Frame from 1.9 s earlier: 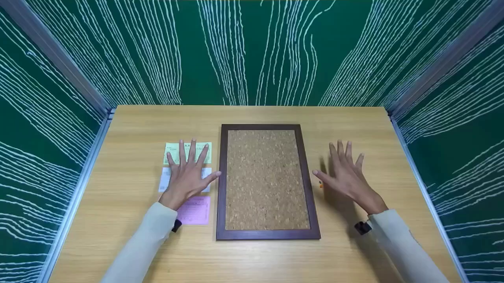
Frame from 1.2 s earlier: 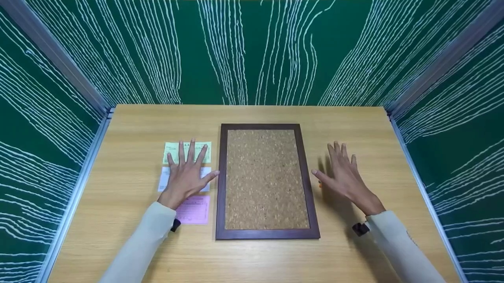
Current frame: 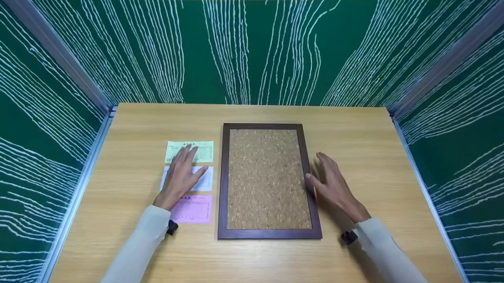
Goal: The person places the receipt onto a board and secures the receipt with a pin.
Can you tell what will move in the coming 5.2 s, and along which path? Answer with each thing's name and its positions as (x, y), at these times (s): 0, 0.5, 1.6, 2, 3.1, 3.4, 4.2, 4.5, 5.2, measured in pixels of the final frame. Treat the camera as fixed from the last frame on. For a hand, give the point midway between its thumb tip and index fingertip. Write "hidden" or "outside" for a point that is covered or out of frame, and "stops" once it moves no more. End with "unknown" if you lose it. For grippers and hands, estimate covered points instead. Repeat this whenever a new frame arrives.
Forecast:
left hand: (212, 156) (207, 157) (201, 159) (197, 160) (180, 167) (177, 167) stops

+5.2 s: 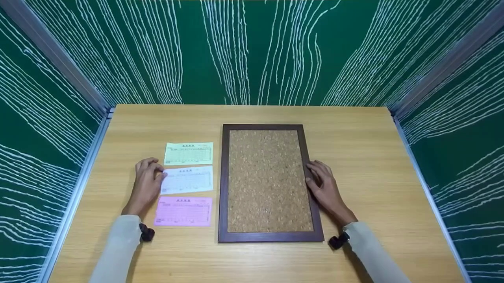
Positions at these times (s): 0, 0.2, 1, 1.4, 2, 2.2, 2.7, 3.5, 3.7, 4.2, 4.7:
left hand: (175, 171) (175, 171) (172, 163) (171, 163) (171, 164) (171, 165) (171, 165) (171, 163) stops

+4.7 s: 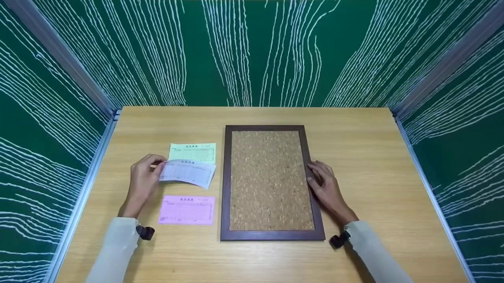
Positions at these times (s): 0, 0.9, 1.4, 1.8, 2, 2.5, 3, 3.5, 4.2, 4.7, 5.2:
white paper receipt: (188, 171) (188, 168) (188, 166) (189, 165) (189, 165) (193, 162) (200, 161) (203, 158) (209, 156) (214, 155) (219, 155)
left hand: (175, 160) (175, 158) (175, 157) (176, 156) (177, 155) (180, 154) (187, 152) (190, 150) (197, 147) (201, 145) (206, 145)
right hand: (318, 169) (318, 169) (318, 168) (318, 169) (318, 168) (318, 168) (318, 169) (316, 166) (294, 164) (286, 164) (281, 162)

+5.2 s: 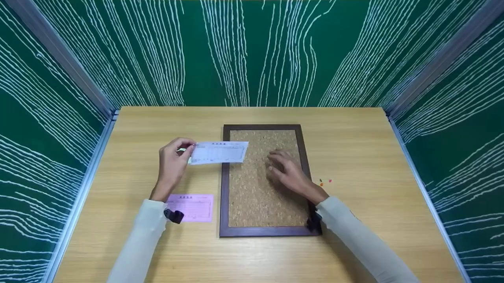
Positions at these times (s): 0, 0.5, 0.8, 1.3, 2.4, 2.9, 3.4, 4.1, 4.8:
white paper receipt: (218, 153) (223, 152) (227, 152) (234, 152) (241, 153) (247, 152) (252, 153) (256, 154) (260, 152)
left hand: (205, 143) (210, 143) (213, 144) (219, 144) (225, 144) (231, 144) (235, 145) (241, 145) (246, 144)
right hand: (278, 160) (273, 159) (269, 159) (267, 158) (274, 162) (280, 162) (285, 163) (289, 165) (291, 164)

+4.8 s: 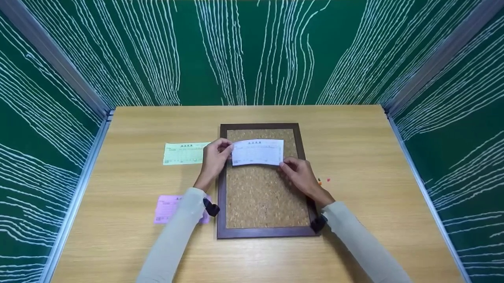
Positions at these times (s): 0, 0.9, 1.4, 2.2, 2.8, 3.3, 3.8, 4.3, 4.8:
left hand: (243, 144) (247, 142) (250, 141) stops

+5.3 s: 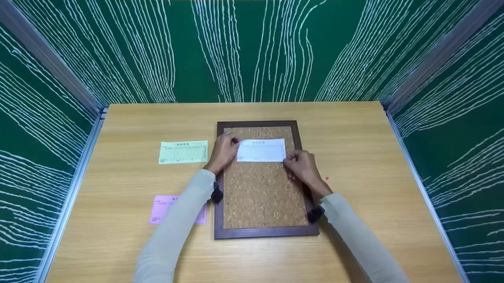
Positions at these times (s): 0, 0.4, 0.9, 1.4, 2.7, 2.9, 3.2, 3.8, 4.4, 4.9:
right hand: (296, 160) (296, 161) (305, 159) (316, 160) (327, 163) (328, 162) (329, 162) (334, 159) (336, 163) (335, 167)

